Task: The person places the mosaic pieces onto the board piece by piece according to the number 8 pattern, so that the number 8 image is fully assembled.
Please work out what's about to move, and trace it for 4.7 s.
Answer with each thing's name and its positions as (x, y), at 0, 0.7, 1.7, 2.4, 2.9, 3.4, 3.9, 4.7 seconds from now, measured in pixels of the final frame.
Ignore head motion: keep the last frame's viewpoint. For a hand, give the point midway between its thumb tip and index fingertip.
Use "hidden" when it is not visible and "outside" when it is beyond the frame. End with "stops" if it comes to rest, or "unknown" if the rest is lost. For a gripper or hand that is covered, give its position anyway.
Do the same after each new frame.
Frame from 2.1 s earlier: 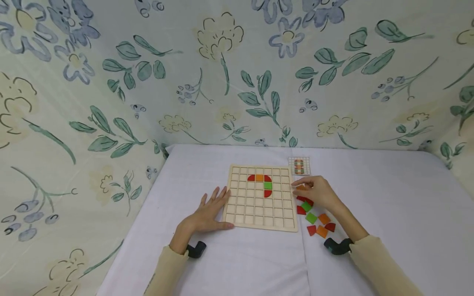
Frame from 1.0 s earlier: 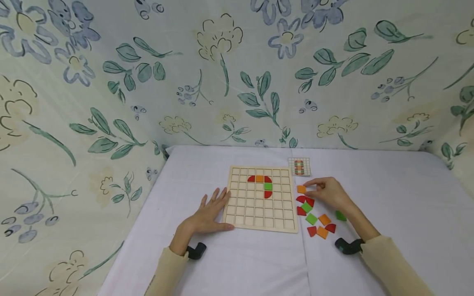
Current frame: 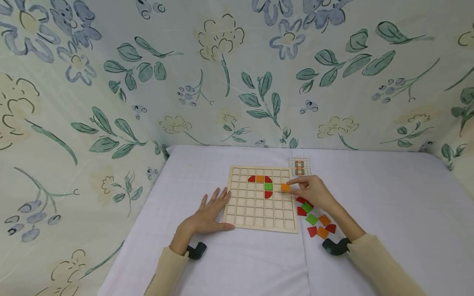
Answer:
orange square tile: (285, 187) (263, 194) stops
right hand: (292, 189) (267, 196) (270, 193) (313, 201) (315, 202) (312, 208) stops

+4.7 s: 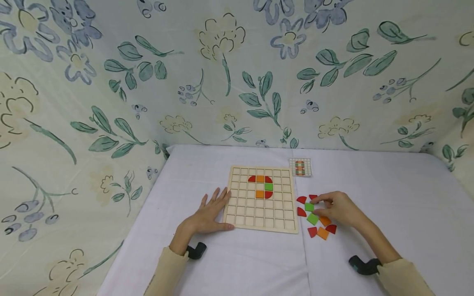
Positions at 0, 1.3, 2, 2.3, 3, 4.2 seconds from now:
green square tile: (310, 207) (264, 186) (254, 187) stops
right hand: (316, 210) (270, 189) (260, 188) (259, 188) (269, 187) (322, 201)

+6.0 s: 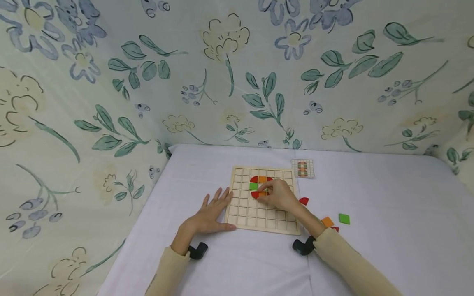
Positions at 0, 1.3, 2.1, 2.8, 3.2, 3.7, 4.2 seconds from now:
orange square tile: (328, 221) (328, 221) (328, 221) (324, 217) (330, 215) (328, 214) (325, 211)
right hand: (261, 197) (275, 199) (318, 211) (328, 219) (336, 219) (337, 218) (334, 216)

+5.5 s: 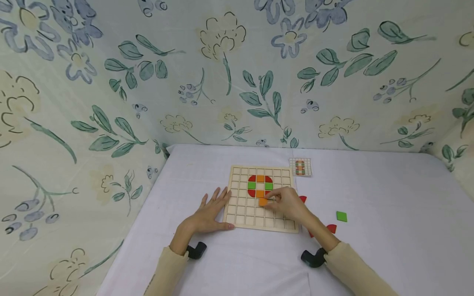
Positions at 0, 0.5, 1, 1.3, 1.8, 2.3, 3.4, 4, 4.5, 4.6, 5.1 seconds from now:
red quarter-circle tile: (303, 199) (303, 199) (303, 199) (303, 199) (302, 199) (306, 200) (305, 198) (272, 202) stops
right hand: (268, 204) (266, 204) (274, 202) (296, 201) (308, 201) (311, 202) (309, 200) (275, 204) stops

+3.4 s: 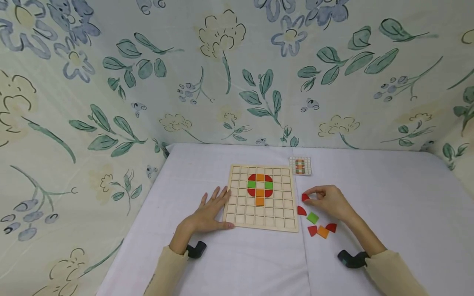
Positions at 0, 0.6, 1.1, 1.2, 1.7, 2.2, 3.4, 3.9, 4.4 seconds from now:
red quarter-circle tile: (305, 197) (272, 201) stops
right hand: (309, 199) (275, 204) (275, 204) (275, 204) (274, 204) (304, 206) (308, 209) (310, 207) (310, 204)

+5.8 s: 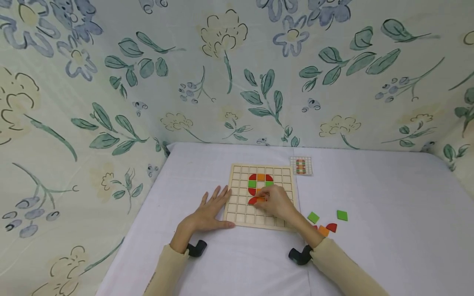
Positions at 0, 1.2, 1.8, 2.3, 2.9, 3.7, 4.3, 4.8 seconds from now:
green square tile: (313, 218) (313, 218) (313, 217) (313, 215) (310, 214) (309, 212) (289, 211) (276, 211)
right hand: (258, 202) (256, 201) (295, 204) (316, 216) (316, 218) (318, 215) (297, 214) (283, 213)

